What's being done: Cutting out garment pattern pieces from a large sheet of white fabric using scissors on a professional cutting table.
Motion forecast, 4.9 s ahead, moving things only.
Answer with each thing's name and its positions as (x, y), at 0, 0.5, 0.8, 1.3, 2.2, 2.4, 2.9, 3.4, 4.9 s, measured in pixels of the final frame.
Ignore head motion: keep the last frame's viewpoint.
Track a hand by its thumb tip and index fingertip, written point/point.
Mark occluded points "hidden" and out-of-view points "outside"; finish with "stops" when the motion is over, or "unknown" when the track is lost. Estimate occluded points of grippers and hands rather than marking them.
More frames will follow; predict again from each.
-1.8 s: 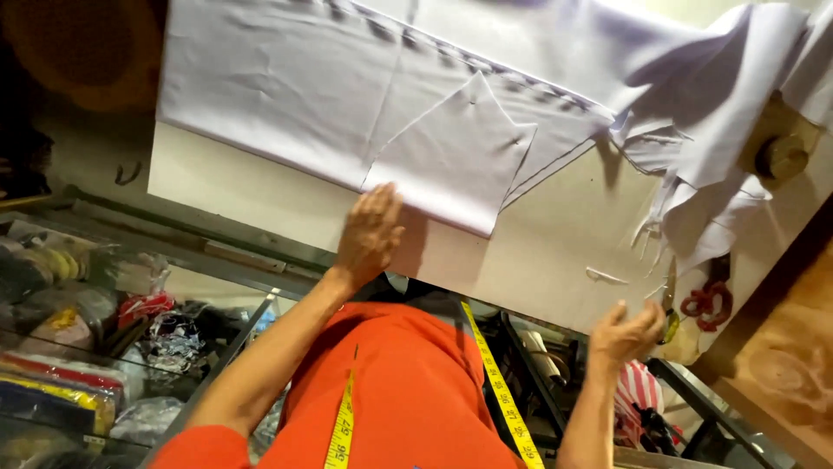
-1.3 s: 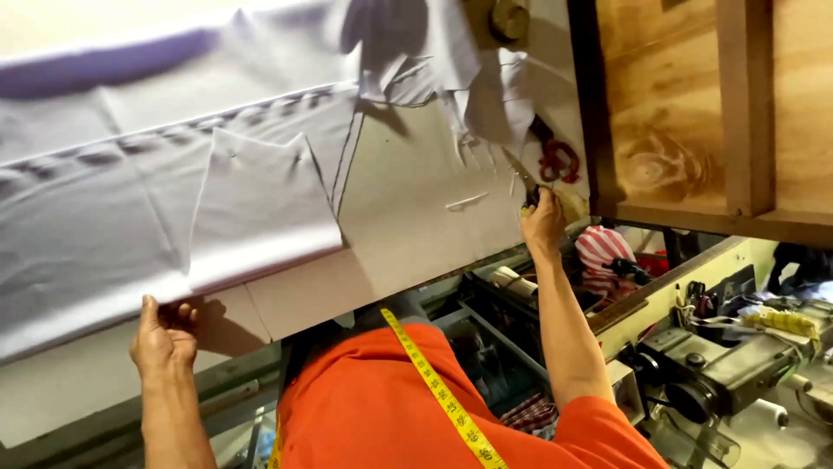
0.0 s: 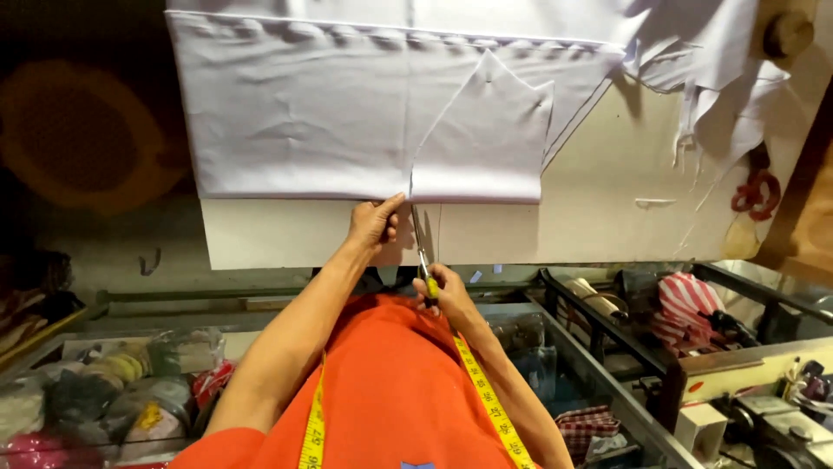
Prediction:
yellow-and-black-handled scissors: (423, 261) (413, 241) (411, 241) (408, 230) (406, 218) (406, 207) (401, 190) (406, 170) (424, 133)
large white fabric sheet: (364, 78) (364, 83) (363, 80) (369, 79) (377, 57) stops
left hand: (405, 194)/(395, 212) (404, 194)/(394, 216) (404, 195)/(395, 216) (404, 194)/(392, 214) (368, 158)/(371, 116) (369, 159)/(371, 116) (368, 158)/(369, 115) stops
right hand: (413, 280)/(419, 281) (398, 260)/(410, 258) (396, 260)/(408, 259) (389, 247)/(403, 247) (384, 234)/(397, 238) (382, 217)/(393, 224) (375, 194)/(382, 206) (380, 175)/(382, 193) (400, 136)/(402, 160)

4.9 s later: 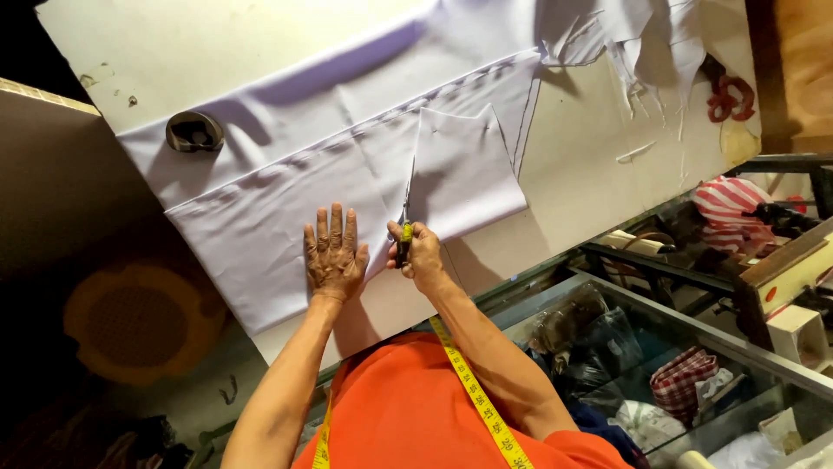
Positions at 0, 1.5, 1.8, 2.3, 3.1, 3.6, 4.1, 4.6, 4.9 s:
yellow-and-black-handled scissors: (406, 211) (414, 178) (417, 172) (420, 161) (450, 180) (571, 229) (563, 236) (549, 223) (541, 218)
right hand: (387, 221)/(398, 236) (396, 186)/(409, 200) (399, 182)/(413, 198) (401, 168)/(415, 184) (445, 191)/(448, 207) (567, 256)/(571, 256) (572, 265)/(572, 261) (555, 248)/(556, 244) (542, 243)/(548, 241)

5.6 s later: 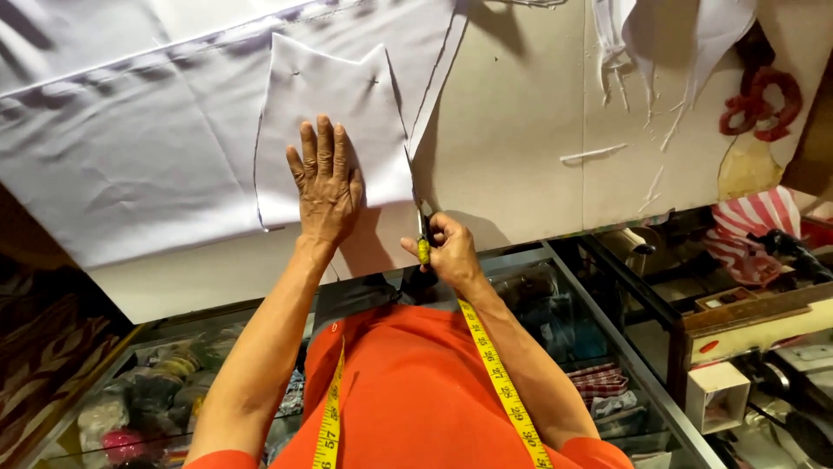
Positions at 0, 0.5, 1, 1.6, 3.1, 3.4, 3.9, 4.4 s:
yellow-and-black-handled scissors: (419, 214) (420, 206) (420, 199) (416, 189) (404, 142) (402, 133) (407, 126) (452, 52)
left hand: (359, 169)/(342, 126) (359, 168)/(342, 125) (360, 162)/(339, 120) (370, 102)/(369, 63) (376, 108)/(365, 59) (376, 109)/(365, 59) (374, 106)/(364, 57) (377, 113)/(365, 72)
right hand: (402, 244)/(421, 241) (402, 237)/(423, 235) (400, 228)/(420, 226) (399, 216)/(429, 214) (382, 176)/(405, 174) (381, 162)/(402, 161) (389, 157)/(409, 156) (465, 83)/(474, 67)

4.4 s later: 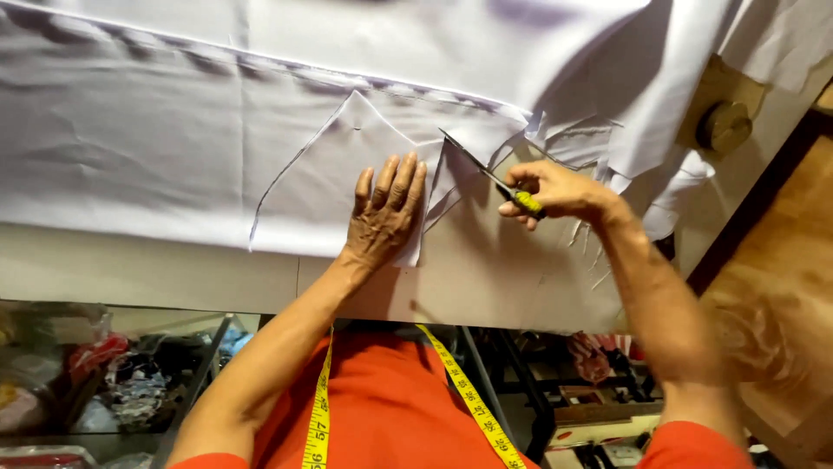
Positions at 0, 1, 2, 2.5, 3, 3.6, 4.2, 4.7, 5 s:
yellow-and-black-handled scissors: (497, 180) (494, 126) (496, 139) (483, 150) (497, 134) (473, 148) (464, 174) (455, 189) (446, 183)
pinned white fabric pattern piece: (349, 190) (349, 190) (349, 190) (354, 197) (354, 201) stops
left hand: (417, 198)/(428, 167) (424, 199)/(419, 161) (420, 196)/(417, 156) (396, 168)/(383, 125) (403, 176)/(400, 134) (403, 178)/(388, 135) stops
right hand: (501, 211)/(507, 196) (528, 153)/(538, 142) (526, 168)/(528, 155) (509, 186)/(517, 176) (527, 173)/(541, 156) (503, 178)/(507, 163) (477, 215)/(486, 201) (455, 229)/(467, 220) (439, 218)/(454, 208)

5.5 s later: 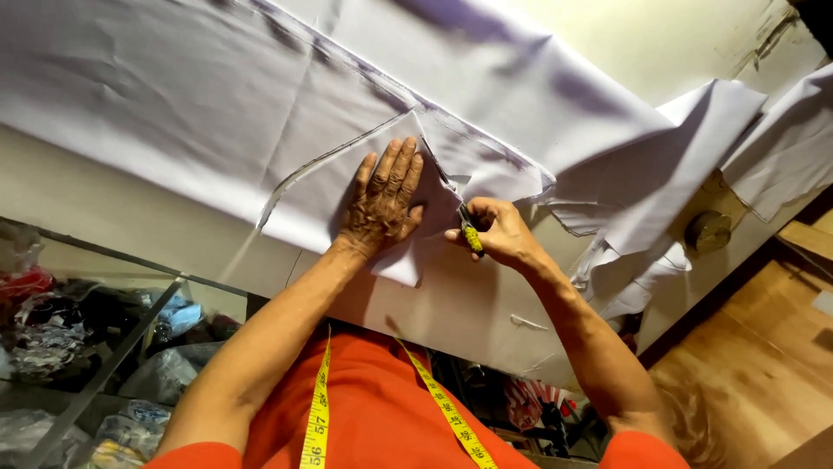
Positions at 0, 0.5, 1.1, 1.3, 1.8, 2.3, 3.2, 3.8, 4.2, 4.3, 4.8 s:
yellow-and-black-handled scissors: (459, 203) (447, 190) (444, 180) (445, 181) (467, 182) (447, 276) (387, 256) (351, 248) (372, 222) (366, 272) (493, 399)
pinned white fabric pattern piece: (368, 210) (368, 210) (368, 210) (368, 210) (362, 218) (382, 226) stops
large white fabric sheet: (281, 65) (281, 65) (281, 65) (281, 65) (281, 65) (276, 54) outside stops
white fabric offcut: hidden hidden hidden hidden hidden (480, 188) (489, 196) (486, 195) (486, 224) (481, 256) (462, 309)
left hand: (422, 201)/(421, 155) (421, 200)/(420, 154) (418, 203)/(420, 157) (421, 202)/(419, 155) (422, 210)/(420, 167) (410, 114)/(413, 119) (476, 131)/(469, 140) (464, 143)/(461, 154) (491, 183)/(471, 191) (461, 249)/(469, 247) (430, 366)/(444, 363)
right hand: (446, 238)/(461, 232) (437, 227)/(451, 222) (433, 217)/(447, 212) (432, 217)/(448, 213) (455, 212)/(472, 205) (422, 311)/(441, 306) (345, 272)/(361, 293) (306, 272)/(332, 290) (332, 226)/(350, 243) (322, 290)/(343, 298) (467, 423)/(472, 424)

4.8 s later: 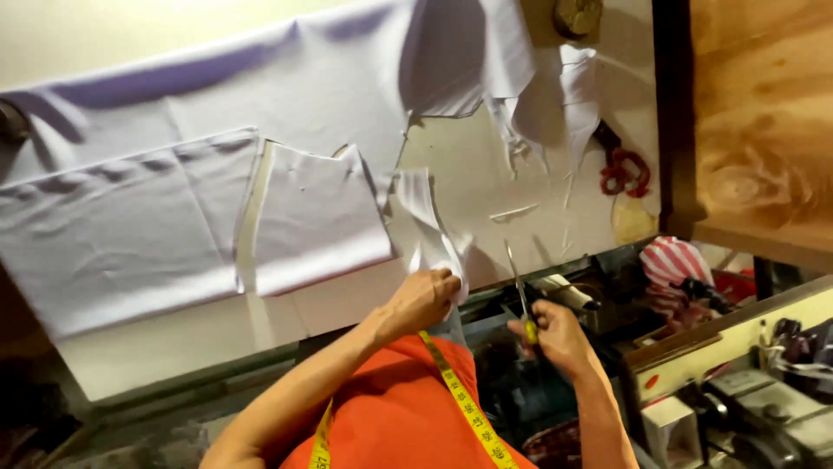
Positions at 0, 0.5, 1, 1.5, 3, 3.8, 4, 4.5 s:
yellow-and-black-handled scissors: (521, 292) (584, 254) (602, 264) (632, 253) (566, 205) (535, 197) (537, 198) (524, 211)
white fabric offcut: (432, 241) (507, 208) (508, 237) (568, 141) hidden hidden hidden hidden
left hand: (444, 303)/(454, 292) (488, 193)/(499, 169) (499, 229)/(504, 221) (567, 100)/(574, 84) (479, 271)/(488, 251) (316, 309)/(321, 307) (296, 288)/(303, 289) (282, 284)/(294, 290)
right hand: (510, 326)/(521, 326) (567, 284)/(581, 286) (585, 292)/(593, 296) (612, 289)/(624, 295) (557, 237)/(580, 222) (541, 234)/(539, 240) (538, 235)/(533, 233) (512, 240)/(523, 246)

